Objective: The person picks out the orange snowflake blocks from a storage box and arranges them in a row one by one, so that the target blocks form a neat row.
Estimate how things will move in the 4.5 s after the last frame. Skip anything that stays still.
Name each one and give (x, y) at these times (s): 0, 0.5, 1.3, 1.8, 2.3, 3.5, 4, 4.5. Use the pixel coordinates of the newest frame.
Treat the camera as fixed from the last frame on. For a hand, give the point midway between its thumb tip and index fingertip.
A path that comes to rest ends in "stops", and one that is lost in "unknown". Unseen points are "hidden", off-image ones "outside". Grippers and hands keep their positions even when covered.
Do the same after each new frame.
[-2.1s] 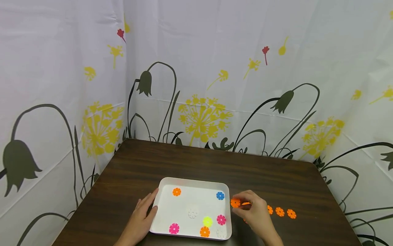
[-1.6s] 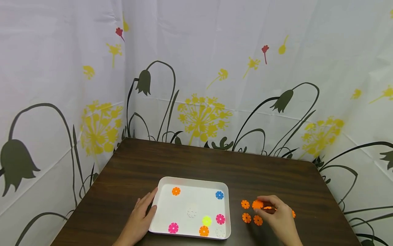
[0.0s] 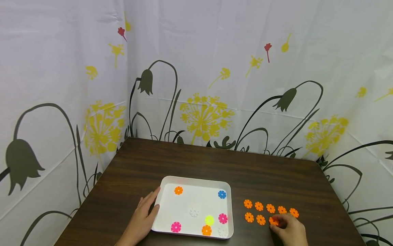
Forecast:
right hand: (262, 220) (262, 220) (249, 196) (233, 182) (225, 179) (205, 194) (201, 200) (196, 207)

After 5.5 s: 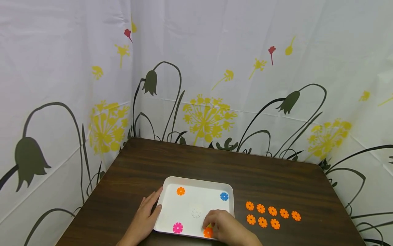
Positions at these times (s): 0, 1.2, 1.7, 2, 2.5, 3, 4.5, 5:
orange snowflake block: (208, 232) (209, 232) (210, 231) (207, 228) (212, 218) (222, 215) (269, 208) (282, 212)
right hand: (199, 229) (200, 230) (199, 229) (196, 228) (202, 219) (211, 214) (258, 205) (270, 209)

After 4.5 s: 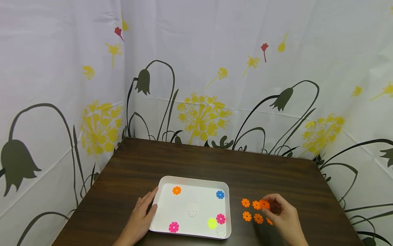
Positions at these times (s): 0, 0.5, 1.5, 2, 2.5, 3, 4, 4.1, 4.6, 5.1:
orange snowflake block: (264, 204) (277, 209) (284, 220) stops
right hand: (253, 202) (265, 206) (273, 217) (272, 219) (273, 216) (259, 201) (219, 184) (217, 184) (206, 183) (195, 185)

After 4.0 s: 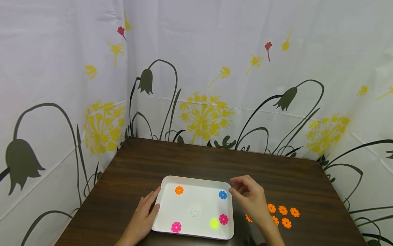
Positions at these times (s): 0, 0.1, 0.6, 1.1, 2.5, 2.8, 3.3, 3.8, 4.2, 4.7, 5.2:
orange snowflake block: (179, 190) (179, 190) (179, 190) (179, 190) (179, 190) (179, 190) (179, 190) (179, 190) (180, 190) (177, 190) (185, 180)
right hand: (222, 185) (220, 184) (209, 183) (198, 185) (176, 187) (172, 186) (169, 189) (172, 188) (173, 188) (168, 189) (176, 179)

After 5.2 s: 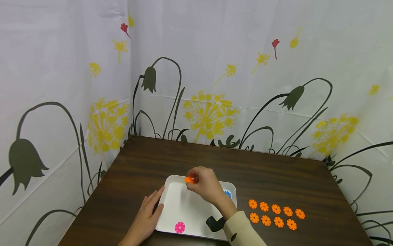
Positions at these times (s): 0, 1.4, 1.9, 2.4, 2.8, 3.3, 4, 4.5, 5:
orange snowflake block: (189, 180) (217, 184) (226, 186) (234, 191) (244, 192) (254, 197) (266, 202) (275, 205) (287, 209)
right hand: (180, 179) (208, 183) (216, 185) (225, 190) (235, 191) (245, 195) (256, 201) (264, 203) (275, 206)

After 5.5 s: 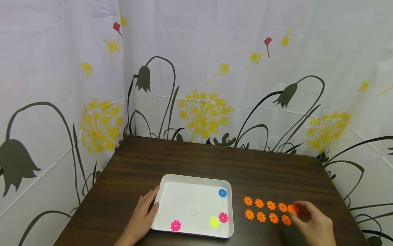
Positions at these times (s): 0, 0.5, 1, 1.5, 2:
orange snowflake block: (293, 210) (300, 215) (301, 219) (300, 222) (299, 222)
right hand: (282, 207) (290, 213) (292, 216) (289, 218) (288, 220)

